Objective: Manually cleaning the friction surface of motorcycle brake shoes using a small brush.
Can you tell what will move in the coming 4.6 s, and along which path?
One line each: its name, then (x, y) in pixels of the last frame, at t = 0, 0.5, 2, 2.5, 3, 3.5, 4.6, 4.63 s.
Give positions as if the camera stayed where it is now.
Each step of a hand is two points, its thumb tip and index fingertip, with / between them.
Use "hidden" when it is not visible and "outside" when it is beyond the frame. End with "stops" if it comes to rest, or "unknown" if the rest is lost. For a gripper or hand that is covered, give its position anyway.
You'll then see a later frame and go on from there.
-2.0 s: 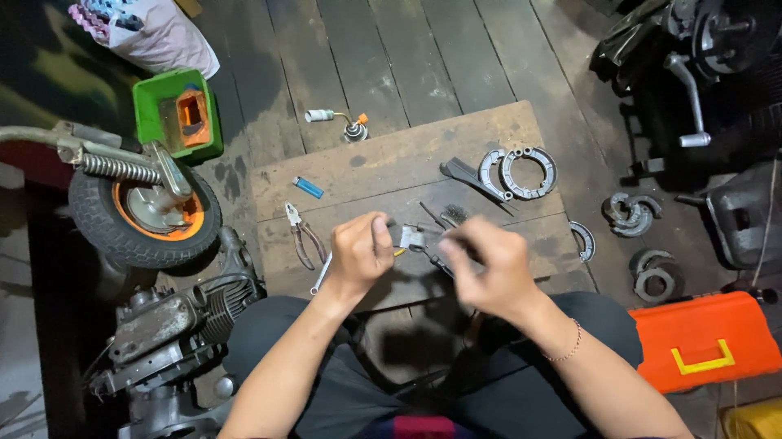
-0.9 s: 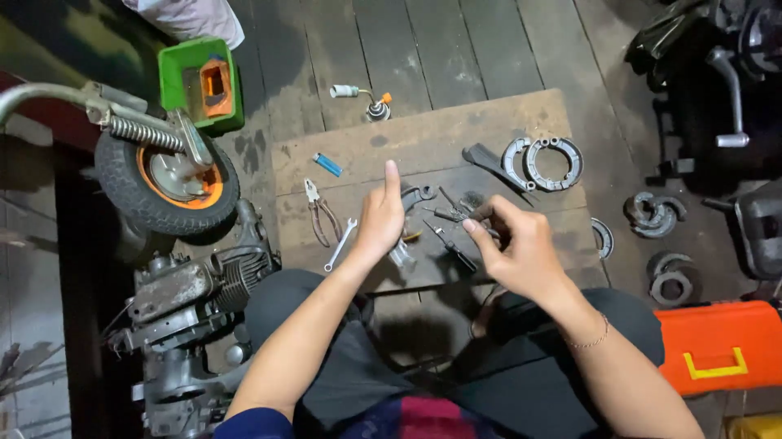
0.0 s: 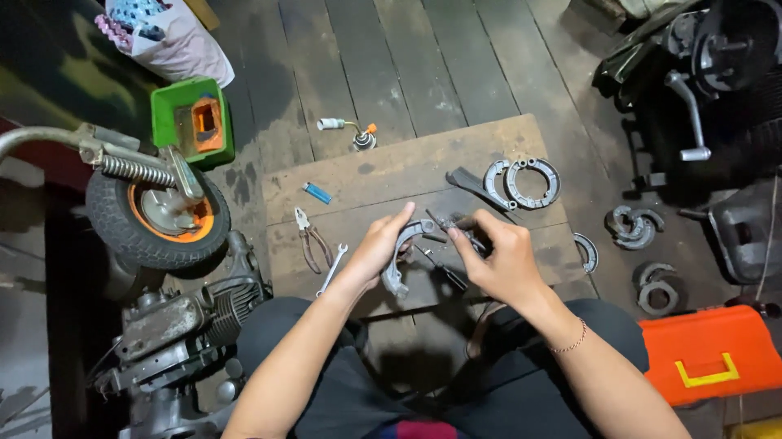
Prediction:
curved grey metal brake shoe: (397, 243) (395, 241) (389, 228) (383, 231) (399, 241) (402, 247) (423, 215) (424, 214)
small dark abrasive scrubbing piece: (464, 228) (463, 236) (469, 239) (468, 230) (430, 260) (442, 253) (444, 216) (445, 214)
left hand: (410, 200)/(410, 229) (395, 196)/(407, 230) (394, 188)/(394, 219) (376, 183)/(397, 216) (405, 198)/(405, 225) (403, 197)/(405, 218) (386, 187)/(403, 192) (387, 186)/(406, 192)
right hand: (454, 229)/(458, 231) (453, 236)/(454, 234) (455, 237)/(452, 236) (457, 229)/(465, 220) (418, 257)/(427, 257) (430, 248)/(438, 248) (412, 244)/(439, 215) (413, 243)/(442, 213)

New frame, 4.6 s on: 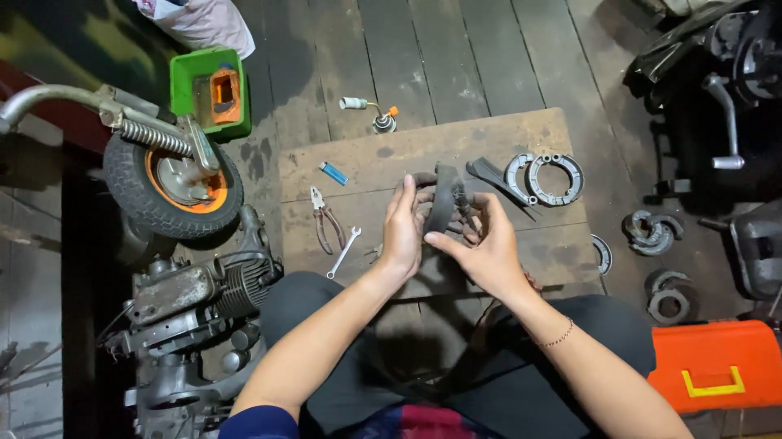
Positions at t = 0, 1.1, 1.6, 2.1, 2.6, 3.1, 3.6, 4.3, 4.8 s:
curved grey metal brake shoe: (442, 201) (469, 219) (433, 243) (407, 202) (422, 209) (422, 204) (425, 208) (429, 215) (430, 214)
small dark abrasive scrubbing piece: (463, 202) (489, 201) (461, 216) (472, 214) (453, 234) (468, 206) (481, 210) stops
left hand: (407, 171)/(424, 178) (409, 179)/(439, 206) (442, 195)/(446, 231) (380, 172)/(413, 203) (412, 187)/(412, 210) (416, 186)/(417, 215) (419, 188)/(417, 216) (424, 194)/(418, 211) (425, 194)/(423, 214)
right hand: (429, 229)/(460, 202) (479, 215)/(484, 223) (451, 239)/(457, 200) (483, 220)/(484, 210) (448, 233)/(446, 235) (471, 211)/(471, 216) (472, 205)/(473, 204) (477, 214)/(481, 209) (474, 211)/(476, 214)

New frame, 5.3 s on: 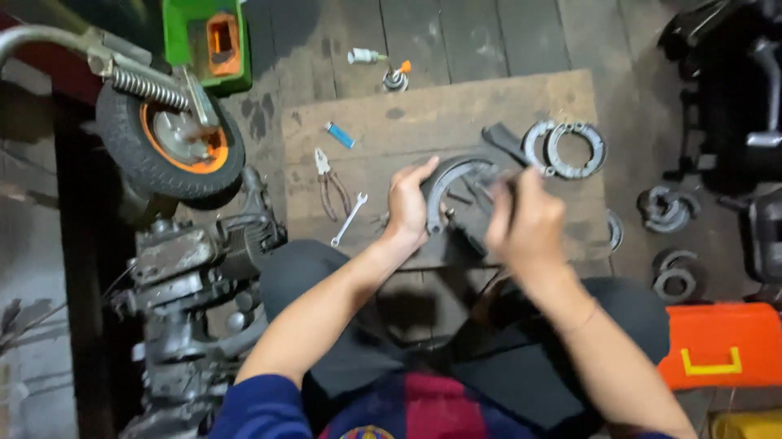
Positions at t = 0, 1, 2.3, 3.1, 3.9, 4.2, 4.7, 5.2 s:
curved grey metal brake shoe: (442, 182) (439, 183) (420, 169) (438, 169) (459, 171) (465, 165) stops
small dark abrasive scrubbing piece: (506, 187) (495, 187) (562, 152) (534, 174) (532, 197) (511, 199) (497, 199) (506, 198)
left hand: (431, 157)/(429, 181) (427, 160)/(429, 182) (404, 142)/(421, 174) (423, 147)/(437, 170) (450, 169)/(458, 170) (458, 163)/(463, 180) stops
right hand: (499, 186)/(499, 183) (495, 190)/(495, 198) (570, 161)/(577, 156) (525, 177)/(542, 166) (529, 188)/(535, 188) (509, 186)/(513, 192) (493, 192)/(499, 199) (504, 184)/(512, 198)

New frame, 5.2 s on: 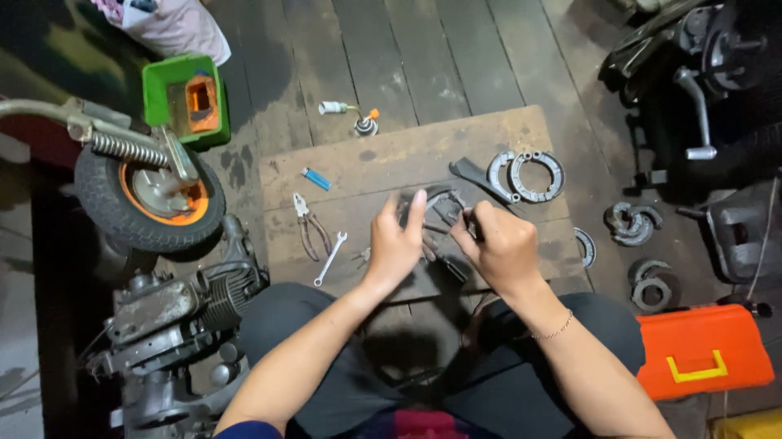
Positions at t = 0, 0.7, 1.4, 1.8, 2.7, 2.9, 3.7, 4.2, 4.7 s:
curved grey metal brake shoe: (428, 199) (413, 200) (416, 189) (422, 193) stops
small dark abrasive scrubbing piece: (468, 223) (464, 223) (479, 199) (462, 198) (468, 204) (466, 203) (462, 219) (467, 209) (463, 209)
left hand: (423, 192)/(424, 212) (427, 195)/(423, 211) (406, 187)/(409, 202) (416, 187)/(411, 202) (413, 185)/(411, 200) (412, 188)/(405, 200) (415, 186)/(414, 201) stops
right hand: (465, 211)/(473, 223) (455, 218)/(471, 230) (475, 206)/(482, 194) (463, 211)/(464, 198) (468, 210)/(472, 208) (468, 208)/(467, 206) (450, 221)/(463, 212) (462, 213)/(472, 204) (465, 216)/(471, 208)

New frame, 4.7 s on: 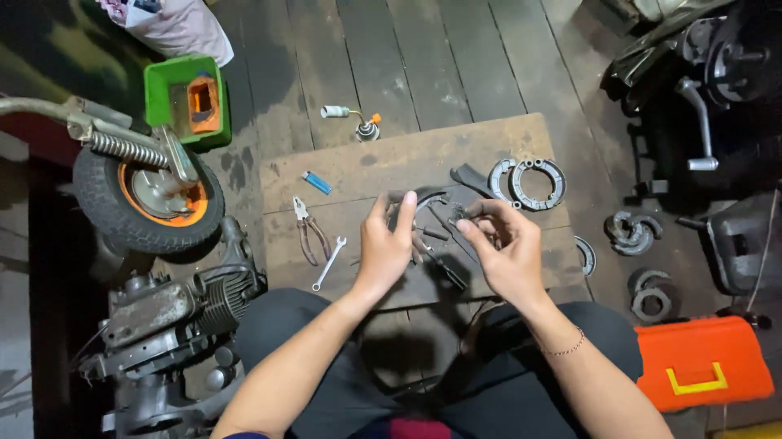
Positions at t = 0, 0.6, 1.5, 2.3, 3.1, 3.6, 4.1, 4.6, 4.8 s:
curved grey metal brake shoe: (420, 198) (413, 195) (421, 204) (411, 209) (407, 212) (411, 197) (403, 201) (408, 201) (417, 204)
small dark abrasive scrubbing piece: (461, 216) (464, 218) (465, 223) (473, 226) (469, 231) (482, 217) (474, 208) (474, 214) (456, 238)
left hand: (411, 190)/(412, 204) (401, 193)/(404, 201) (410, 199)/(413, 213) (428, 205)/(398, 204) (417, 202)/(412, 213) (398, 194)/(402, 206) (393, 185)/(400, 203) (399, 187)/(405, 204) (406, 189)/(408, 208)
right hand: (462, 223)/(469, 215) (460, 223)/(464, 212) (455, 220)/(464, 223) (456, 231)/(465, 242) (460, 227)/(466, 235) (481, 215)/(491, 214) (476, 215)/(483, 207) (471, 218)/(477, 208) (450, 227)/(447, 223)

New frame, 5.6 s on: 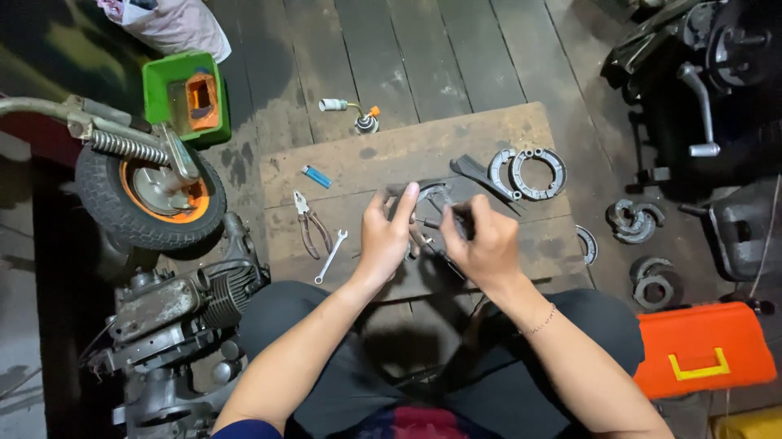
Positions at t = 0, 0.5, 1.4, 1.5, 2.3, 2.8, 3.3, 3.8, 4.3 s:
curved grey metal brake shoe: (422, 193) (409, 180) (404, 190) (412, 193) (413, 191) (416, 191) (409, 190) (418, 197) (409, 197)
small dark abrasive scrubbing piece: (459, 216) (500, 189) (489, 208) (483, 207) (495, 193) (471, 222) (446, 238) (470, 220) (441, 239)
left hand: (412, 185)/(411, 198) (399, 177)/(401, 191) (394, 174)/(401, 191) (402, 177)/(407, 194) (399, 176)/(405, 196) (405, 183)/(405, 196) (398, 180)/(399, 195) (409, 190)/(406, 202) (400, 183)/(400, 204)
right hand: (449, 206)/(457, 214) (494, 179)/(501, 187) (480, 204)/(494, 210) (474, 201)/(483, 207) (477, 194)/(491, 195) (459, 224)/(469, 222) (443, 245)/(451, 240) (455, 212)/(466, 216) (427, 242)/(438, 241)

